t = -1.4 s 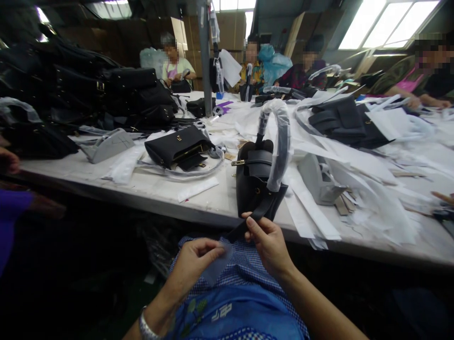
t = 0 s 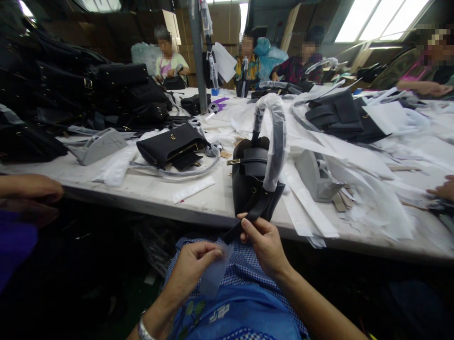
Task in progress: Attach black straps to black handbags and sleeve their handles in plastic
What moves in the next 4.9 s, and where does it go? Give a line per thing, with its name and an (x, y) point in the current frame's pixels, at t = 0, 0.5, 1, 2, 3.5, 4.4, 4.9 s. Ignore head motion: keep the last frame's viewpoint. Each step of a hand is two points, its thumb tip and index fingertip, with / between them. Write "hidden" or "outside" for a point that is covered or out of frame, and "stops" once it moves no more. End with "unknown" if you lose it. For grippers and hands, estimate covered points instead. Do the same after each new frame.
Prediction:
clear plastic sleeve: (216, 268) (216, 269) (215, 270) (255, 224) (256, 209) stops
left hand: (224, 251)/(225, 254) (225, 250)/(226, 253) (225, 250)/(226, 252) (258, 199)/(255, 198) (249, 223)/(255, 214) (260, 220)/(257, 219) (258, 222)/(254, 215)
right hand: (243, 222)/(238, 216) (243, 223)/(237, 218) (244, 224)/(238, 219) (264, 210)/(259, 211) (260, 199)/(260, 216) (335, 171)/(334, 180) (353, 174)/(346, 179)

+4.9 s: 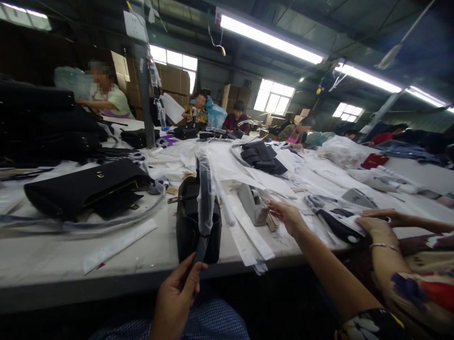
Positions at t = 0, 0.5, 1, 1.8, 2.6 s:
left hand: (202, 267)/(201, 258) (203, 266)/(198, 253) (201, 268)/(198, 252) (203, 261)/(207, 277) (202, 266)/(208, 278)
right hand: (271, 201)/(269, 205) (263, 226)/(262, 226) (201, 248)/(206, 263) (200, 251)/(196, 256) (195, 273)/(190, 261)

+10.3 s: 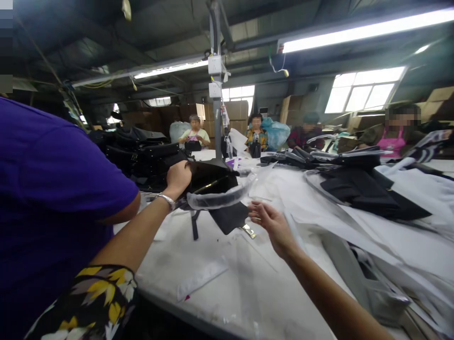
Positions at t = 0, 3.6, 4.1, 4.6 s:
black handbag with gold clasp: (209, 181) (229, 206) (245, 273) (255, 336)
right hand: (262, 203)/(251, 200) (269, 216)/(265, 213) (320, 294)/(303, 281) outside

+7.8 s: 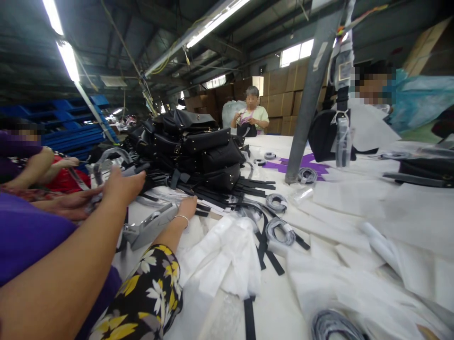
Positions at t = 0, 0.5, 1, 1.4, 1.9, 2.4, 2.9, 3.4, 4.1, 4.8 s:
black strap in plastic sleeve: hidden hidden (95, 88) (95, 88) (52, 70) (155, 220) (157, 264) (177, 257) stops
plain black strap: hidden hidden hidden hidden hidden hidden hidden hidden (165, 200) (54, 285)

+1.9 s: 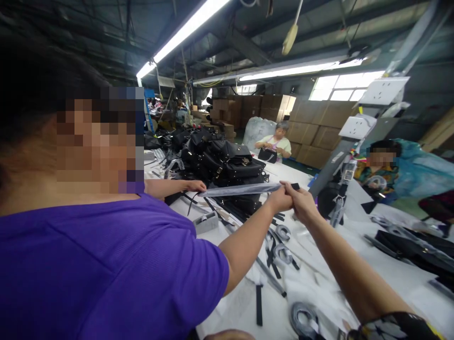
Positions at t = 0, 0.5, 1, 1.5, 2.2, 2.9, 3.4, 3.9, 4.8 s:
black strap in plastic sleeve: (241, 190) (256, 241) (227, 252) (224, 249) stops
plain black strap: hidden hidden hidden hidden (229, 218) (251, 256) (260, 319) outside (129, 306)
left hand: (294, 192)/(296, 188) (252, 266)/(255, 259) (249, 265)/(243, 262) (241, 273)/(243, 275) (249, 229)/(251, 234) (235, 232)/(234, 233) unknown
right hand: (284, 181)/(281, 182) (311, 271)/(301, 267) (273, 266)/(277, 275) (244, 220)/(244, 217) (260, 228)/(257, 236) (236, 278)/(237, 282) unknown

